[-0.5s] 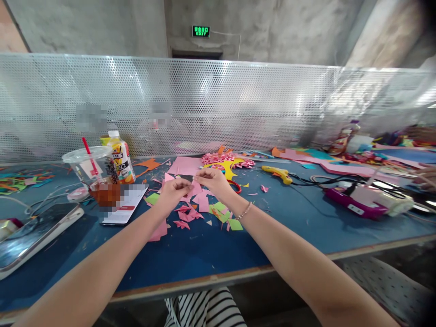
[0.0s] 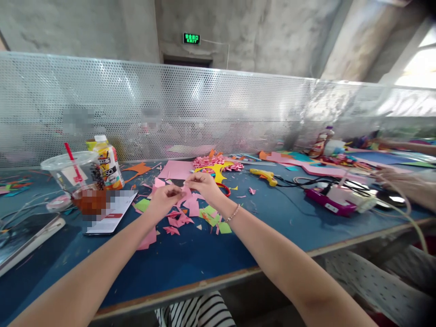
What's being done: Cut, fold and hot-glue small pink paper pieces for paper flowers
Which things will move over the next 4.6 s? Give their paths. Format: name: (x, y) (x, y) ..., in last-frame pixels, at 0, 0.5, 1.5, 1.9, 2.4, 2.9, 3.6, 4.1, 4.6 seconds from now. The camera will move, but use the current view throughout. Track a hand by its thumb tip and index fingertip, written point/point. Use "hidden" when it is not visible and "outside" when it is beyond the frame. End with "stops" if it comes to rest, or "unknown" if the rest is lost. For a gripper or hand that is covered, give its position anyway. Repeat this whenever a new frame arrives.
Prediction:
small pink paper piece: (186, 190) (184, 187) (180, 183) (174, 185) (171, 186) (167, 183) (165, 182) (161, 177) (161, 177)
yellow-handled scissors: (222, 189) (222, 189) (222, 189) (222, 189) (210, 187) (197, 176) (195, 182) (182, 192) (180, 192)
yellow paper scrap with cutouts: (215, 171) (215, 171) (215, 171) (215, 171) (215, 171) (175, 163) (184, 185) stops
left hand: (188, 193)/(183, 195) (186, 189)/(181, 192) (177, 188)/(179, 184) (179, 186)/(176, 182) (177, 186)/(176, 184) (175, 181)/(172, 181) (170, 178)/(168, 177) (166, 172)/(162, 174) (167, 174)/(165, 175)
right hand: (185, 183)/(187, 184) (186, 177)/(186, 180) (188, 184)/(184, 183) (196, 184)/(192, 180) (213, 191)/(216, 190) (191, 179)/(197, 184) (190, 182)/(190, 183) (173, 194)/(179, 201) (172, 194)/(178, 204)

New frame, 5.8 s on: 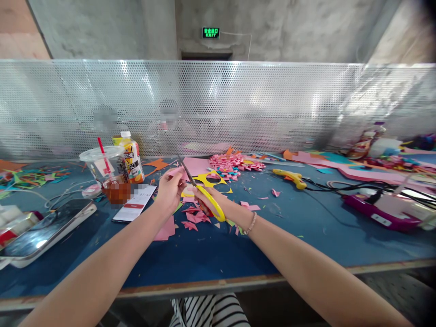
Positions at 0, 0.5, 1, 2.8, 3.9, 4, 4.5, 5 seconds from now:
small pink paper piece: (180, 174) (179, 172) (181, 175) (186, 175) (195, 179) (195, 180) (199, 183) (200, 183)
yellow-handled scissors: hidden (200, 188) (211, 184) hidden (219, 195) stops
left hand: (185, 170)/(182, 169) (185, 169)/(183, 170) (187, 172)/(184, 172) (189, 176)/(185, 178) (198, 181)/(196, 180) (197, 183)/(196, 179) (198, 184)/(198, 180) (194, 185)/(195, 179)

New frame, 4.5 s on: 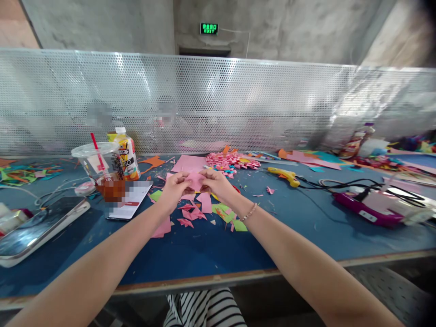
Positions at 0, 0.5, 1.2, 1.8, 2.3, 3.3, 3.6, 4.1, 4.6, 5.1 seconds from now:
left hand: (195, 182)/(194, 177) (190, 182)/(191, 176) (192, 180)/(193, 179) (186, 181)/(189, 176) (194, 180)/(192, 180) (190, 182)/(191, 178) (195, 181)/(192, 177) stops

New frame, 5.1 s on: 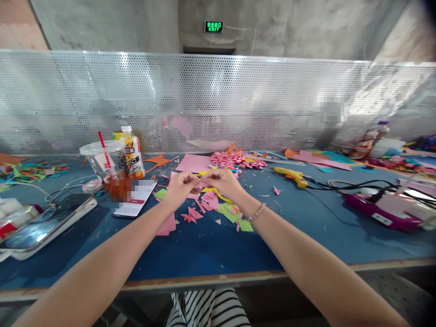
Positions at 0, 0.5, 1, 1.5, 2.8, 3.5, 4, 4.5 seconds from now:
small pink paper piece: (200, 183) (199, 177) (199, 180) (195, 175) (197, 181) (189, 176) stops
yellow-handled scissors: (219, 192) (219, 192) (219, 192) (219, 192) (219, 192) (223, 180) (212, 181) (212, 182)
left hand: (202, 179)/(198, 181) (198, 175)/(194, 178) (199, 176)/(195, 178) (197, 176)/(193, 178) (200, 179)/(197, 182) (193, 174)/(194, 179) stops
right hand: (203, 179)/(203, 182) (205, 173)/(206, 177) (203, 177)/(202, 182) (207, 178)/(198, 171) (209, 179)/(211, 180) (220, 181)/(226, 182) (207, 186)/(210, 191) (208, 187)/(212, 193)

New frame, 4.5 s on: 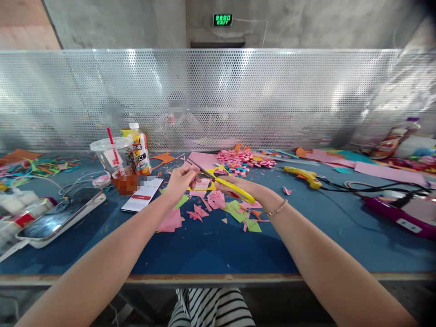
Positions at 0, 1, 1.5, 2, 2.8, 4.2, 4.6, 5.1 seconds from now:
small pink paper piece: (193, 171) (192, 173) (198, 176) (203, 179) stops
yellow-handled scissors: (219, 180) (223, 180) (225, 190) (228, 196) stops
left hand: (198, 170)/(198, 178) (194, 169)/(198, 170) (200, 174)/(200, 177) (204, 176)/(200, 177) (210, 179)/(209, 178) (200, 180)/(203, 177) (207, 180)/(204, 174) (206, 177)/(203, 176)
right hand: (214, 185)/(218, 192) (218, 182)/(226, 185) (222, 189)/(229, 188) (207, 182)/(206, 185) (207, 184)/(211, 187) (214, 176)/(210, 176) (208, 177)/(209, 175) (209, 175)/(209, 175)

